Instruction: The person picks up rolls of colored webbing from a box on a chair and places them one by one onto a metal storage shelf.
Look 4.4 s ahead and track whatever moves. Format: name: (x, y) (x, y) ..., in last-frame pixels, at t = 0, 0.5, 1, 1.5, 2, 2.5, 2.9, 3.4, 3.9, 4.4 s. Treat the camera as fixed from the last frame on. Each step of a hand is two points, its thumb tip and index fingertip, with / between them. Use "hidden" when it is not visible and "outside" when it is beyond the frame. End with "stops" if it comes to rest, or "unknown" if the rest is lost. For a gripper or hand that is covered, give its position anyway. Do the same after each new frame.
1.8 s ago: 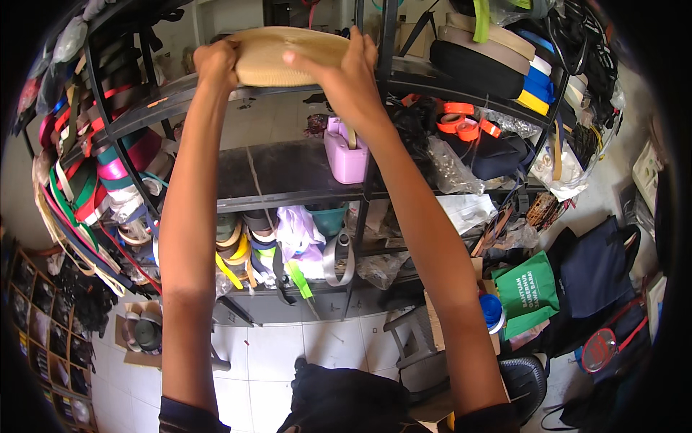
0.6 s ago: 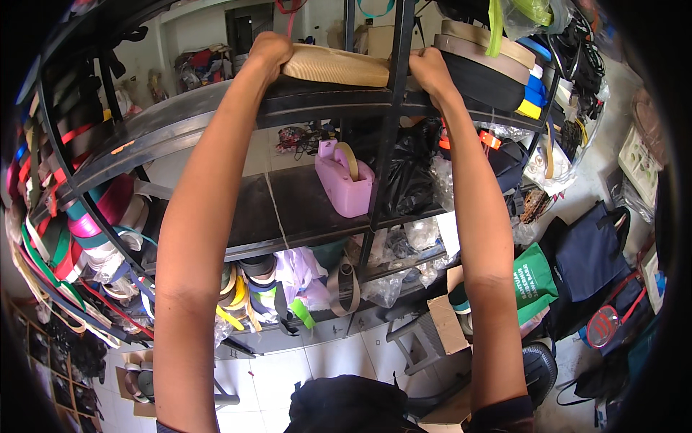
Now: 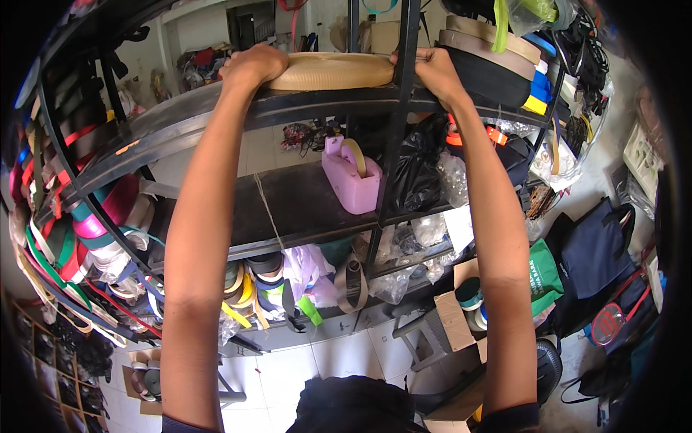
yellow webbing roll: hidden hidden hidden (488, 401) (488, 401) (488, 401) (483, 404) (492, 403) (513, 413) (494, 398)
left hand: (274, 55)/(259, 55) (253, 60)/(249, 54) (309, 67)/(311, 54) (398, 429)/(397, 425) outside (461, 409)/(455, 408) (474, 406)/(461, 404) (482, 404)/(473, 403) (509, 415)/(502, 410) (478, 406)/(470, 389)
right hand: (402, 60)/(393, 57) (396, 62)/(398, 61) (442, 102)/(441, 100) outside/(412, 432) outside outside outside outside (517, 432)/(510, 424) (507, 406)/(519, 388)

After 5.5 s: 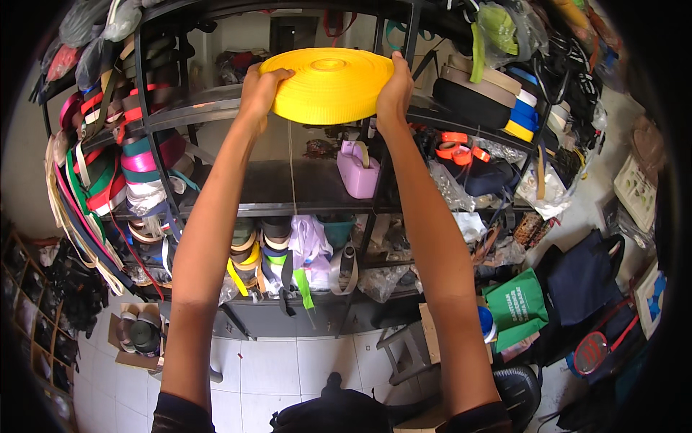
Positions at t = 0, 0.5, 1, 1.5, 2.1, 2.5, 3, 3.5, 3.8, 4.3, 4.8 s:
yellow webbing roll: (328, 83) (335, 66) (349, 77) (351, 77) (354, 77) (354, 77) (346, 74) stops
left hand: (288, 71)/(270, 66) (302, 50)/(308, 54) (324, 54)/(326, 58) (336, 48)/(326, 55) (340, 50)/(331, 64) (329, 50)/(320, 64) (324, 113)/(320, 93) (358, 357)/(360, 354) outside outside outside
right hand: (399, 55)/(385, 58) (364, 28)/(376, 40) (358, 43)/(375, 58) (362, 58)/(371, 64) (365, 61)/(383, 57) (365, 78)/(391, 63) (370, 166)/(378, 142) (366, 368)/(368, 360) outside outside outside

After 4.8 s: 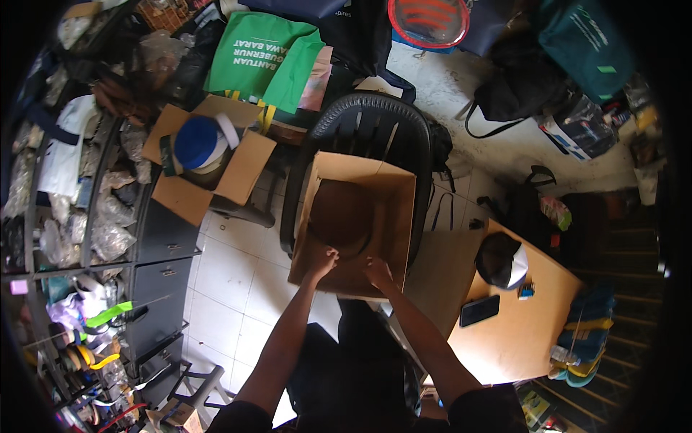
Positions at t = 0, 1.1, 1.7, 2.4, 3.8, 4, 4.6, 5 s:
brown webbing roll: (341, 213) (347, 234) (269, 282) hidden hidden hidden hidden hidden
left hand: (337, 250)/(338, 252) (322, 239)/(326, 241) (231, 306)/(225, 293) unknown
right hand: (366, 263)/(368, 258) (354, 256)/(373, 234) (303, 285)/(295, 258) unknown

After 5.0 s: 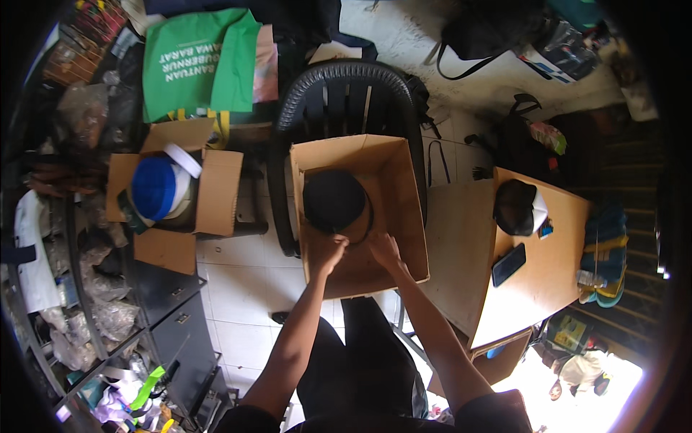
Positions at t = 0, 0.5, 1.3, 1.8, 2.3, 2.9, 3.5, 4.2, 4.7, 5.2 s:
navy blue webbing roll: (333, 200) (331, 200) (332, 202) (340, 214) (347, 221) (350, 220) (349, 211) (354, 203) stops
left hand: (342, 239)/(340, 236) (326, 218)/(313, 219) (322, 211)/(305, 217) (332, 223)/(311, 221) (338, 225)/(324, 226) (358, 227)/(337, 218) (354, 218)/(341, 206) (344, 209)/(331, 200) (345, 212)/(333, 206) (335, 196)/(325, 199)
right hand: (366, 237)/(368, 233) (345, 198)/(356, 179) (339, 197)/(350, 179) (349, 211)/(364, 195) (354, 220)/(364, 196) (362, 224)/(343, 208) (359, 219)/(346, 205) (357, 197)/(358, 180) (363, 205)/(364, 185) (371, 200)/(383, 205)

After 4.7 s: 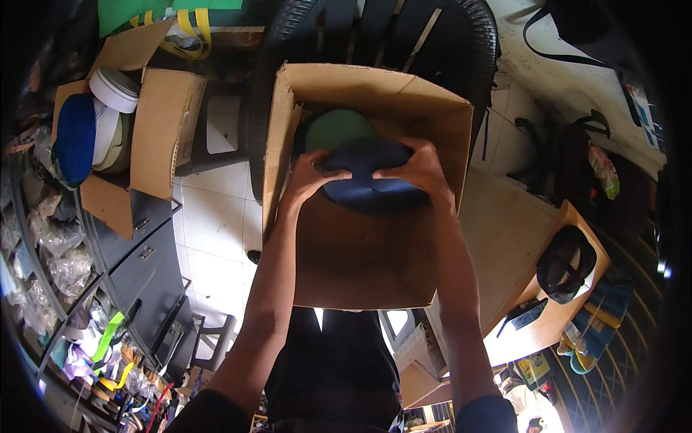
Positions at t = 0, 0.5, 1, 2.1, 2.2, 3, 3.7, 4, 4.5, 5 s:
navy blue webbing roll: (371, 175) (365, 171) (368, 179) (378, 158) (381, 156) (376, 201) (355, 194) (356, 194) (366, 190) (374, 207)
left hand: (350, 180)/(337, 164) (341, 154)/(328, 150) (364, 187)/(351, 151) (333, 165)/(333, 157) (337, 168)/(337, 160) (358, 218)/(358, 181) (340, 218)/(327, 178) (339, 212)/(321, 178) (356, 202)/(322, 143) (359, 224)/(353, 184)
right hand: (379, 180)/(389, 149) (392, 171)/(405, 177) (378, 186)/(401, 126) (415, 189)/(423, 182) (412, 194)/(429, 185) (371, 220)/(387, 190) (380, 222)/(397, 190) (397, 212)/(412, 181) (380, 203)/(411, 173) (379, 236)/(402, 193)

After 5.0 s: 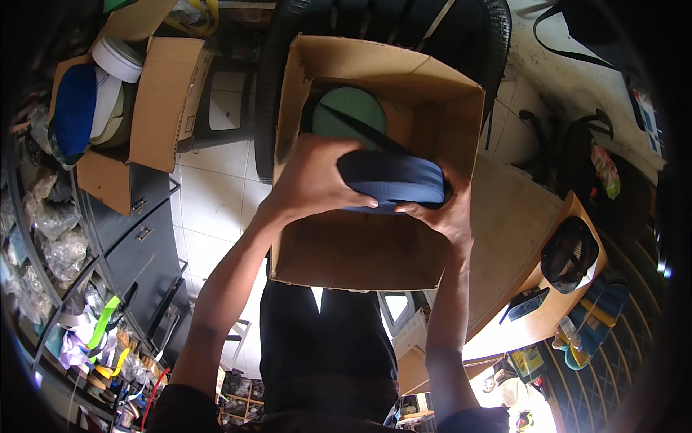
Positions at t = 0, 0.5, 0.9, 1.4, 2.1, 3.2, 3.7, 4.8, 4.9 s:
navy blue webbing roll: (389, 182) (355, 231) (396, 332) (352, 151) (386, 210) (367, 211) (357, 194) (371, 181) (373, 180)
left hand: (374, 199)/(369, 156) (343, 258)/(324, 217) (352, 348)/(345, 287) (302, 181)/(274, 150) (360, 232)/(338, 120) (339, 243)/(346, 193) (326, 237)/(294, 172) (327, 207)/(319, 184) (336, 204)/(323, 179)
right hand: (393, 212)/(417, 170) (387, 252)/(415, 202) (451, 351)/(489, 286) (416, 211)/(417, 186) (401, 259)/(454, 215) (439, 224)/(446, 177) (433, 247)/(452, 192) (435, 199)/(431, 202) (433, 202)/(427, 203)

